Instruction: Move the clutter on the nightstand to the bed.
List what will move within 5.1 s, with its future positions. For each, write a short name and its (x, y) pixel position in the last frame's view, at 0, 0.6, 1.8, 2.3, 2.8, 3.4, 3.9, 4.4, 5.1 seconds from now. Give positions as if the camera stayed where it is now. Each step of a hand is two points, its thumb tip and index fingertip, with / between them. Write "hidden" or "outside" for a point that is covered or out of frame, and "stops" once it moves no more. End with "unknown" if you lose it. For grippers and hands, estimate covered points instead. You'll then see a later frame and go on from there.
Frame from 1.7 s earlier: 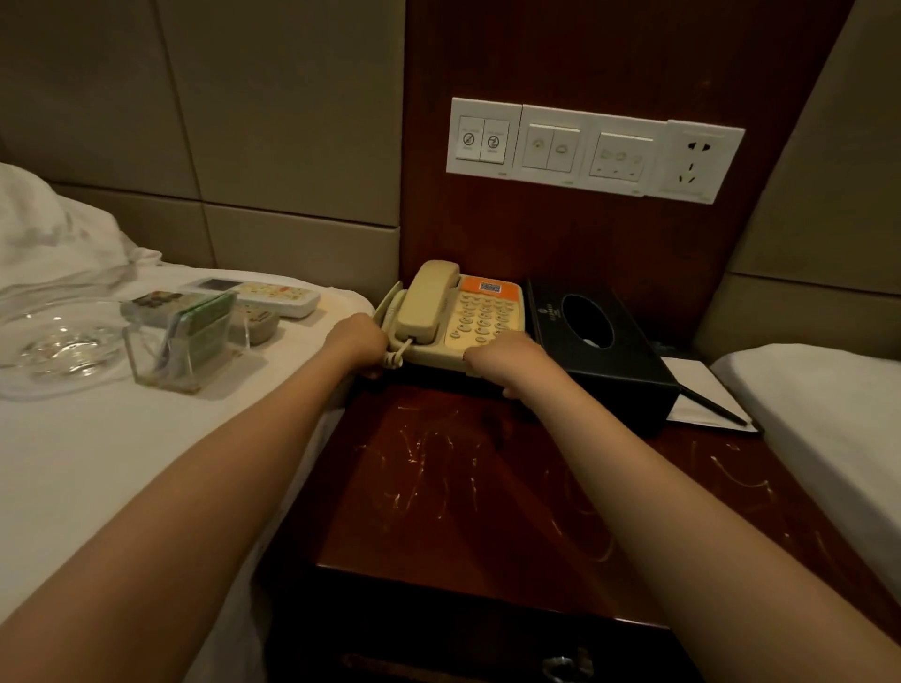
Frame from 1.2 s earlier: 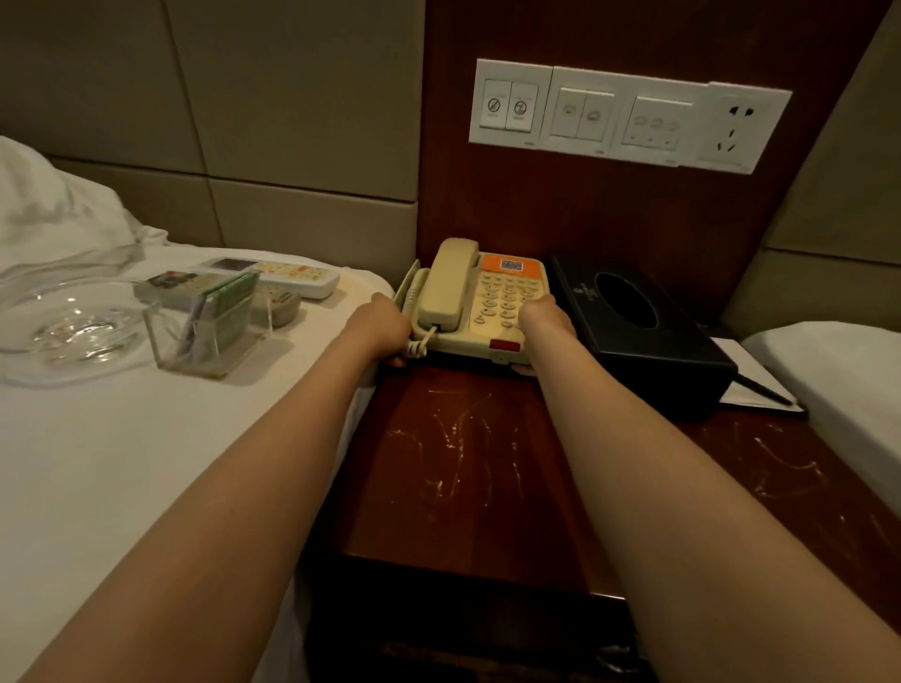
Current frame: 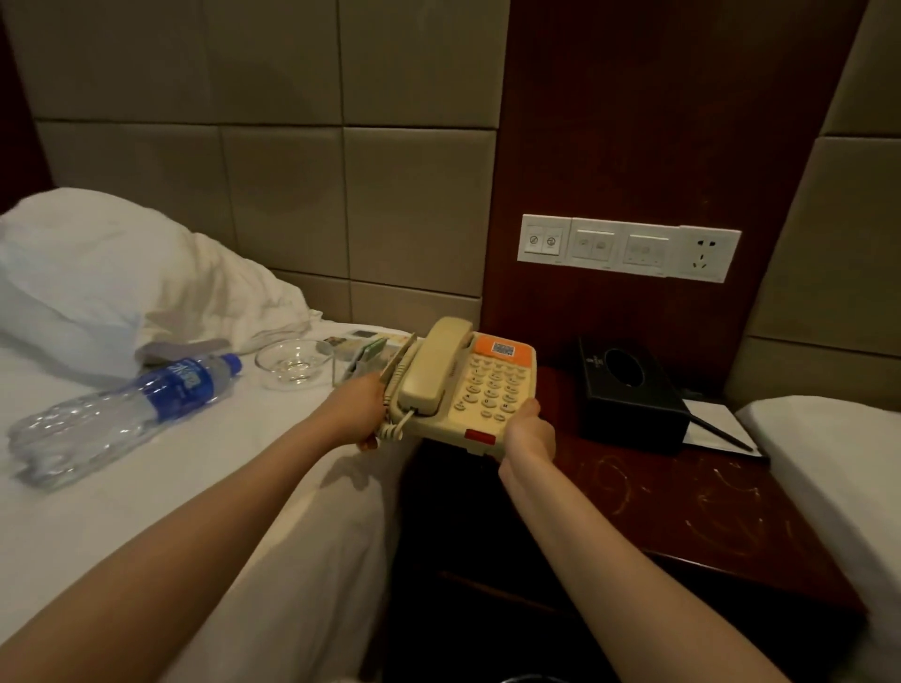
beige corded telephone: (462, 389) (367, 446) (227, 464) (242, 460) stops
black tissue box: (631, 390) (631, 390) (631, 390) (631, 390) (631, 390) (624, 392) (623, 390) (621, 392) (575, 362)
left hand: (374, 403)/(385, 408) (264, 457)/(267, 455) (136, 436)/(117, 452) (361, 379)/(370, 377) (537, 420)/(540, 397) (602, 428)/(607, 388) (627, 433)/(624, 372) (628, 442)/(622, 381) (598, 437)/(585, 351)
right hand: (534, 403)/(502, 422) (447, 466)/(423, 488) (297, 469)/(290, 493) (392, 469)/(390, 482) (631, 437)/(623, 447) (653, 425)/(649, 380) (631, 441)/(623, 381) (633, 446)/(622, 382) (602, 442)/(583, 348)

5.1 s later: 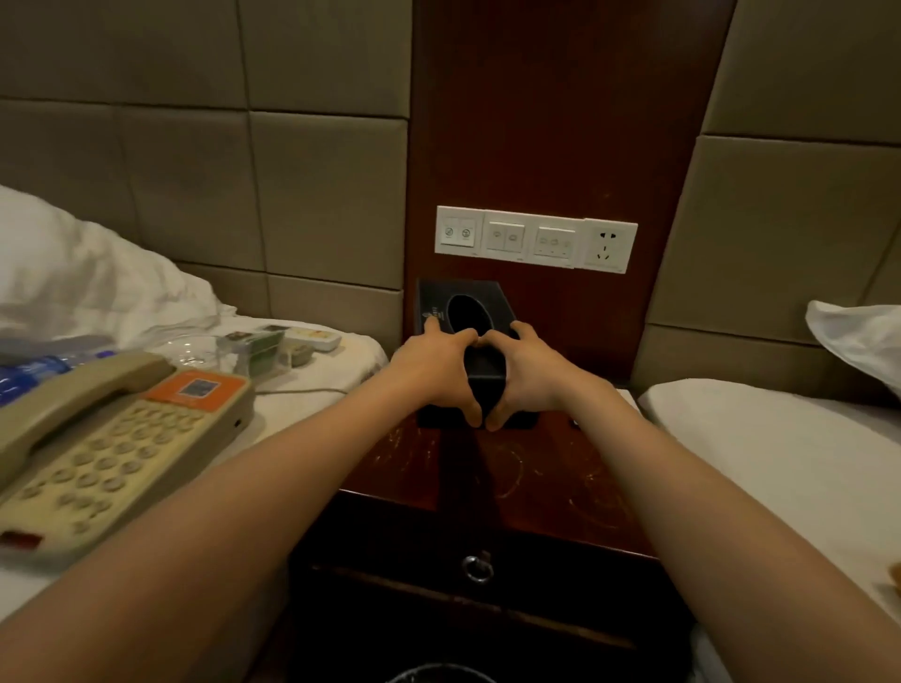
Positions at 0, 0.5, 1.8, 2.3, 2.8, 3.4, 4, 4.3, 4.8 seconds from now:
black tissue box: (473, 349) (279, 383) outside outside outside stops
notepad in black holder with pen: (625, 397) (625, 397) (625, 397) (625, 397) (625, 397) (625, 397) (625, 397) (625, 397) (605, 396)
left hand: (481, 421)/(476, 337) (305, 473)/(278, 371) outside outside (116, 456)/(123, 423) (423, 412)/(428, 399) (576, 419)/(563, 403) (589, 398)/(558, 386) (582, 394)/(580, 403)
right hand: (485, 426)/(473, 334) (303, 484)/(280, 366) outside outside (193, 456)/(174, 414) (482, 397)/(470, 386) (614, 415)/(602, 406) (621, 402)/(621, 398) (633, 408)/(629, 415)

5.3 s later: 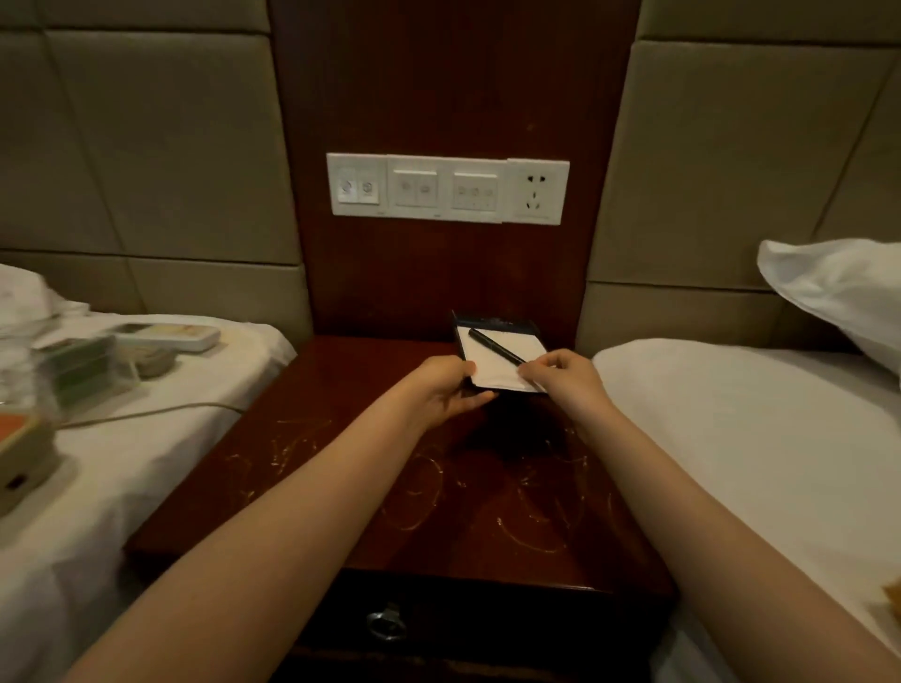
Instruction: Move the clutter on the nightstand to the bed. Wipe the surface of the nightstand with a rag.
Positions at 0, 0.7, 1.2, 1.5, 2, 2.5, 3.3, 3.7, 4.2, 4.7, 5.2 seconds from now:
notepad in black holder with pen: (501, 355) (219, 376) outside hidden hidden hidden hidden hidden hidden hidden hidden
orange rag: (894, 603) (894, 603) (894, 603) (894, 603) (894, 603) (894, 603) (894, 603) (894, 603) (894, 603) (894, 603) outside
left hand: (473, 372)/(477, 369) (137, 425)/(154, 412) outside unknown
right hand: (517, 365)/(527, 370) (230, 404)/(292, 383) outside unknown

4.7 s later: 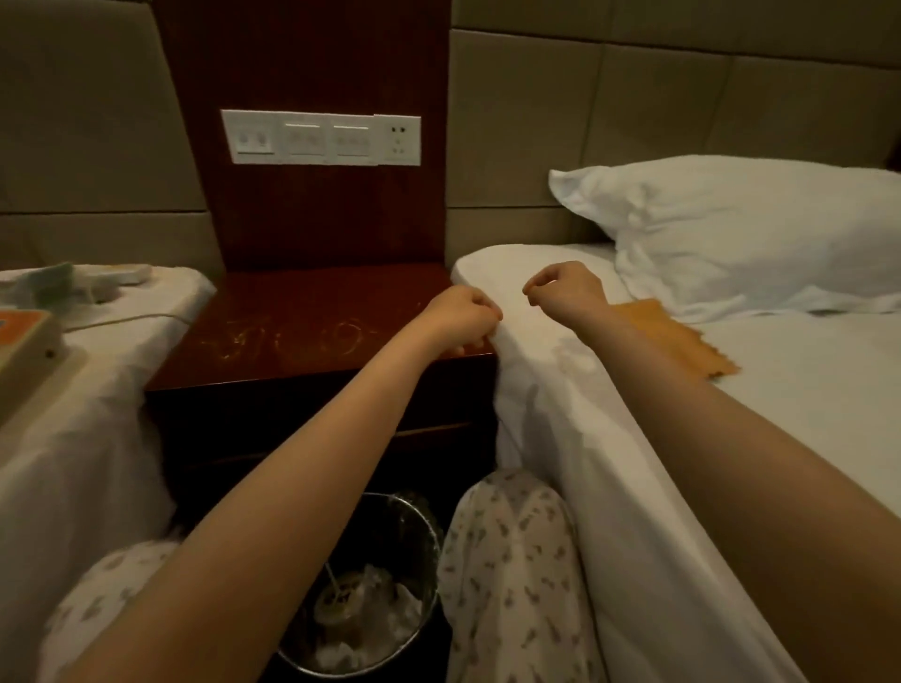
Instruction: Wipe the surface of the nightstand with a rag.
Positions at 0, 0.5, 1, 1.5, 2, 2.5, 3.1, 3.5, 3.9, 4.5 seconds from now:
orange rag: (673, 339) (636, 341) (506, 289) (354, 267) (278, 263) (265, 275) (257, 284) (237, 306) (222, 334) (239, 370)
left hand: (492, 314)/(503, 317) (531, 340)/(540, 342) (458, 303)/(441, 301) (331, 266)/(321, 259) (251, 269)/(235, 260) (265, 272)/(259, 261) (255, 285)/(252, 276) (236, 298)/(223, 310) (222, 328)/(205, 343) (240, 360)/(214, 375)
right hand: (539, 293)/(525, 295) (661, 332)/(685, 324) (489, 259)/(488, 233) (351, 243)/(337, 223) (296, 249)/(287, 229) (277, 262)/(276, 268) (261, 288)/(257, 278) (249, 304)/(257, 311) (241, 325)/(235, 331) (277, 359)/(276, 362)

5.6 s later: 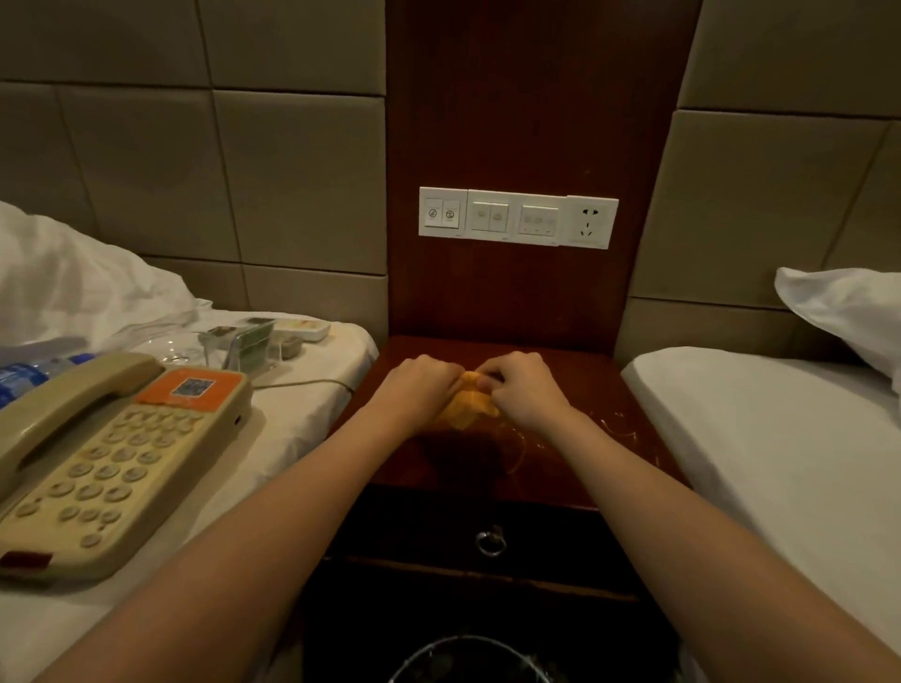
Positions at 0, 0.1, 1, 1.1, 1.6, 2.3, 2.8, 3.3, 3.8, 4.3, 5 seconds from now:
orange rag: (469, 401) (470, 385) (470, 349) (468, 352) (460, 376) (474, 421) (487, 460) (504, 530) (514, 504) (524, 402) (527, 362)
left hand: (464, 376)/(458, 377) (463, 369)/(463, 359) (463, 345)/(463, 338) (459, 345)/(461, 341) (455, 369)/(458, 369) (472, 414)/(473, 408) (481, 445)/(477, 458) (495, 506)/(476, 525) (511, 464)/(499, 476) (527, 373)/(527, 370) (526, 350)/(517, 352)
right hand: (482, 376)/(469, 376) (482, 362)/(471, 362) (472, 349)/(468, 350) (475, 351)/(471, 353) (471, 377)/(467, 376) (491, 424)/(493, 435) (501, 461)/(510, 472) (541, 518)/(532, 541) (546, 486)/(534, 505) (544, 389)/(527, 380) (541, 355)/(532, 358)

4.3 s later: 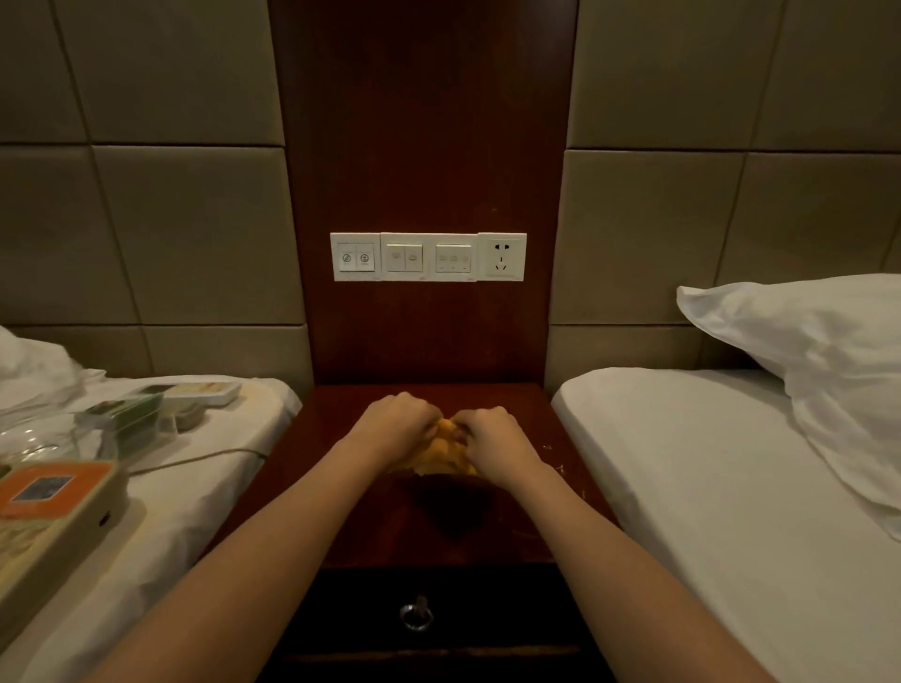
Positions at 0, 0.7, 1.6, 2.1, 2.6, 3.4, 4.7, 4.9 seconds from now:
orange rag: (443, 449) (458, 399) (458, 409) (458, 447) (458, 499) (458, 575) (494, 442) (505, 406)
left hand: (442, 419)/(445, 414) (456, 387)/(448, 390) (444, 397)/(439, 402) (438, 435)/(434, 440) (436, 479)/(429, 490) (437, 556)/(437, 558) (479, 423)/(490, 408) (500, 398)/(495, 393)
right hand: (462, 433)/(446, 425) (470, 391)/(463, 395) (470, 406)/(468, 407) (474, 441)/(474, 450) (475, 492)/(481, 499) (476, 555)/(472, 550) (506, 420)/(493, 413) (518, 393)/(506, 386)

